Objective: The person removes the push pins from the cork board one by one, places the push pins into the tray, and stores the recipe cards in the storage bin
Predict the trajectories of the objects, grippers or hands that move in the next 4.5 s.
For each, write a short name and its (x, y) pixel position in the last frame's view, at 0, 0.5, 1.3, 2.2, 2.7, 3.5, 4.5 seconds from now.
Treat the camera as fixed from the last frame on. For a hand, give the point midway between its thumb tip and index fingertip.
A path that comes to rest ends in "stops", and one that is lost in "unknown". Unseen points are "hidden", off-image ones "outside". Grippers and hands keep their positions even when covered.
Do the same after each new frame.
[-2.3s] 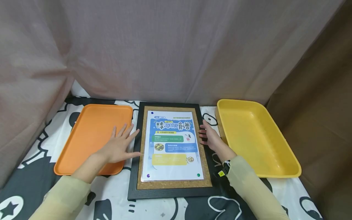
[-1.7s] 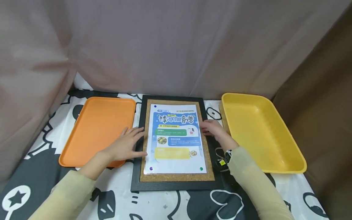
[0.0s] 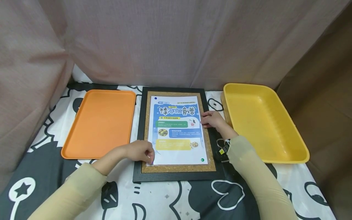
purple push pin: (150, 155) (148, 151) (129, 114) hidden hidden hidden (119, 109)
left hand: (158, 162) (153, 150) (134, 114) (124, 108) (124, 109) (125, 106) (189, 131)

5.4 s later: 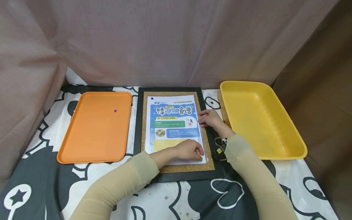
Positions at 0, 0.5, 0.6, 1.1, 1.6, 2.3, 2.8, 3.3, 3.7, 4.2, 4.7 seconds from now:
green push pin: hidden hidden hidden hidden hidden (186, 136) (160, 123) (137, 120) (124, 120) (116, 119) hidden
left hand: (207, 158) (206, 159) (206, 159) (206, 158) (207, 156) (192, 135) (166, 122) (142, 119) (129, 117) (121, 117) (120, 119)

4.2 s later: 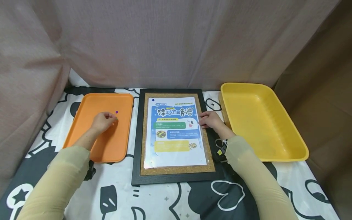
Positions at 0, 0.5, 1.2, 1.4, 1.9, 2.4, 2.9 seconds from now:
left hand: (122, 118) (121, 120) (130, 104) (142, 98) (157, 97) (159, 100) (159, 100)

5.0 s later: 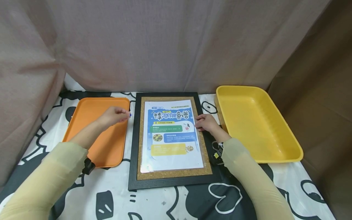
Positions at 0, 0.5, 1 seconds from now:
blue push pin: (130, 116) (124, 121) (122, 124)
left hand: (136, 115) (130, 121) (128, 123)

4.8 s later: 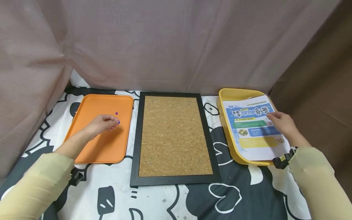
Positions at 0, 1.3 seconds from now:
blue push pin: (119, 122) (112, 131)
left hand: (125, 122) (119, 130)
right hand: (275, 114) (246, 116)

